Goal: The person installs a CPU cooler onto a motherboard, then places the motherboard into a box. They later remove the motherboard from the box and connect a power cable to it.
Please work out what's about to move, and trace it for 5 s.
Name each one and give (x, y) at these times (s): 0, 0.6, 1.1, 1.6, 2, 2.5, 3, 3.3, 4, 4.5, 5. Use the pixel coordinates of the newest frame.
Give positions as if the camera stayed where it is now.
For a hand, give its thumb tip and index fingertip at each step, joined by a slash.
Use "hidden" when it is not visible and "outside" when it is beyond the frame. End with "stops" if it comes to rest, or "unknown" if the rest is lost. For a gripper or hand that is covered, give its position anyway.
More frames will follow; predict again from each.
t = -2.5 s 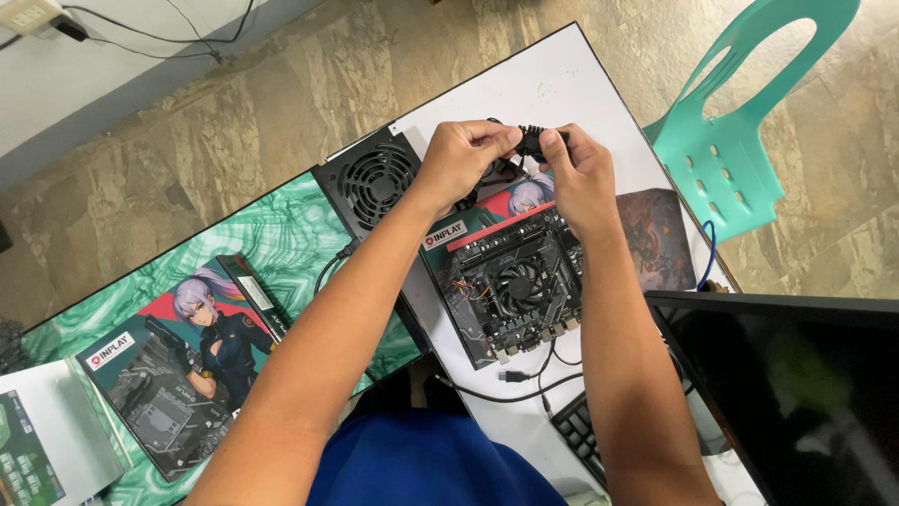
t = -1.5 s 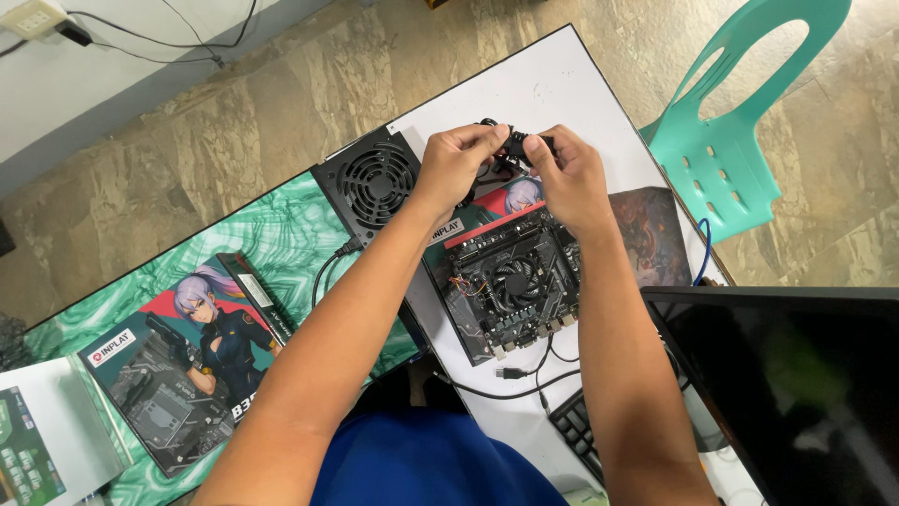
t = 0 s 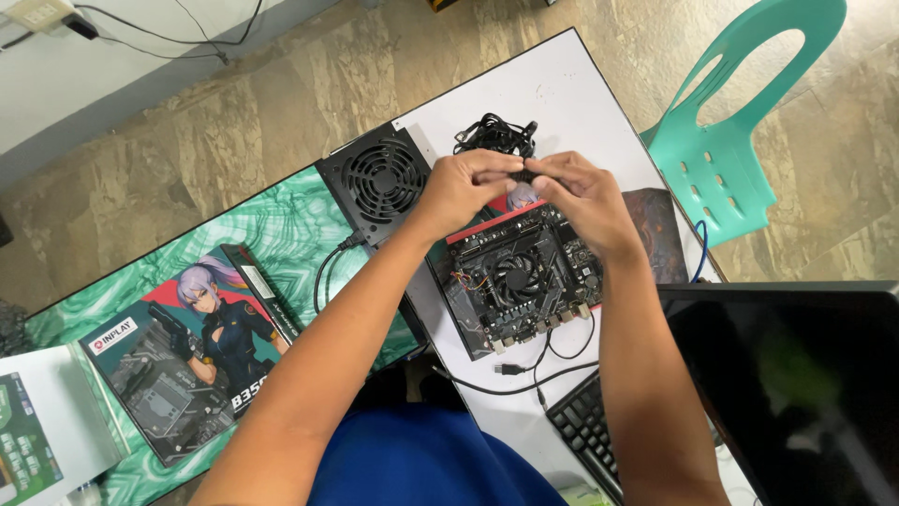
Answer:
black power supply cable with 24-pin connector: (523, 167) (512, 198) (508, 205) (505, 202) (507, 207) (495, 206) stops
left hand: (509, 184)/(516, 165) (503, 212)/(500, 187) (505, 212)/(488, 190) (499, 211)/(485, 185) (457, 235)/(464, 227) (443, 254)/(448, 228) (444, 254)/(449, 227) (444, 254)/(450, 228) (446, 256)/(450, 231) (447, 257)/(447, 233) (452, 258)/(455, 241)
right hand: (540, 179)/(528, 166) (534, 206)/(511, 178) (513, 213)/(505, 194) (520, 207)/(519, 198) (526, 202)/(515, 203) (521, 209)/(521, 209) (524, 207)/(524, 206) (525, 208)/(523, 208) (525, 209)/(514, 212) (518, 208)/(503, 212) (519, 209)/(517, 211)

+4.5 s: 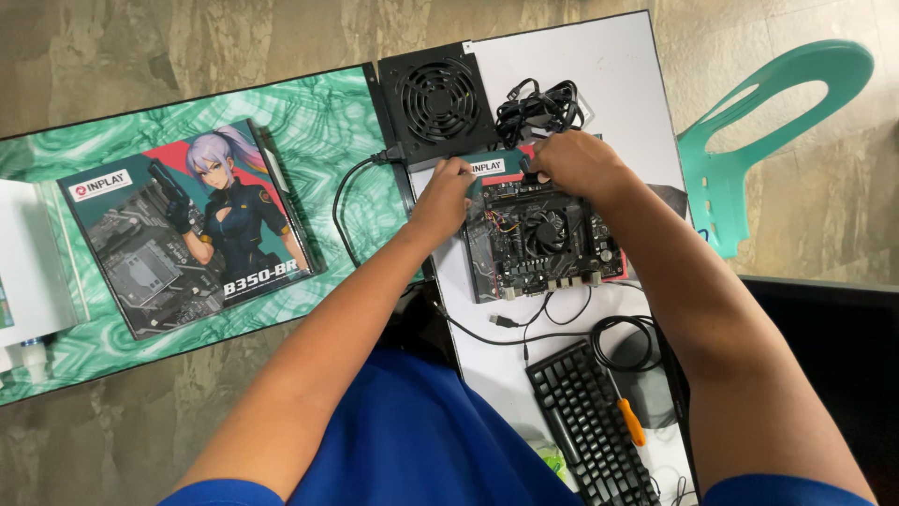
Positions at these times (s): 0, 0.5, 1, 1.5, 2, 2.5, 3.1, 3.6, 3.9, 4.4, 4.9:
left hand: (467, 204)/(475, 179) (478, 204)/(485, 188) (559, 255)/(565, 217) (565, 255)/(568, 216) (560, 257)/(568, 217) (556, 259)/(564, 219) (556, 257)/(563, 218) (557, 257)/(563, 218) (558, 256)/(564, 217) (561, 257)/(564, 217) (549, 235)/(564, 209)
right hand: (550, 173)/(534, 174) (550, 175)/(545, 177) (555, 182)/(553, 178) (558, 185)/(544, 181) (556, 181)/(538, 173) (543, 169)/(532, 158) (540, 171)/(528, 165) (549, 179)/(537, 179) (545, 181)/(537, 179) (546, 185)/(540, 182) (542, 180)/(527, 170)

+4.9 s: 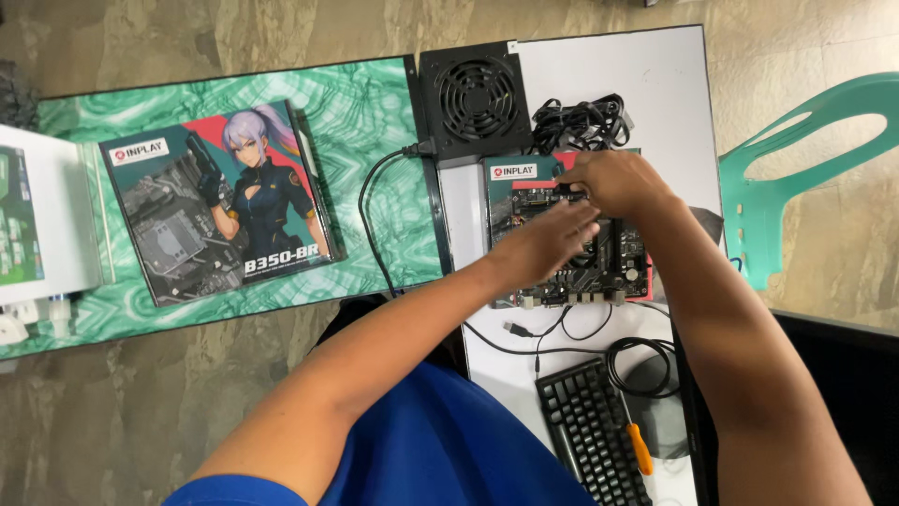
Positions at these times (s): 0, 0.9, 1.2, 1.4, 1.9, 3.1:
black power supply cable with 24-pin connector: (560, 173) (559, 173) (559, 176) (562, 178) (604, 162) (636, 143)
left hand: (576, 248)/(595, 223) (572, 292)/(580, 255) (570, 289)/(582, 256) (552, 273)/(566, 251) (552, 221)/(550, 202) (619, 142)/(640, 122)
right hand: (574, 191)/(560, 179) (575, 194)/(571, 190) (586, 195)/(559, 188) (586, 190)/(564, 184) (605, 167)/(590, 144) (635, 149)/(638, 135)

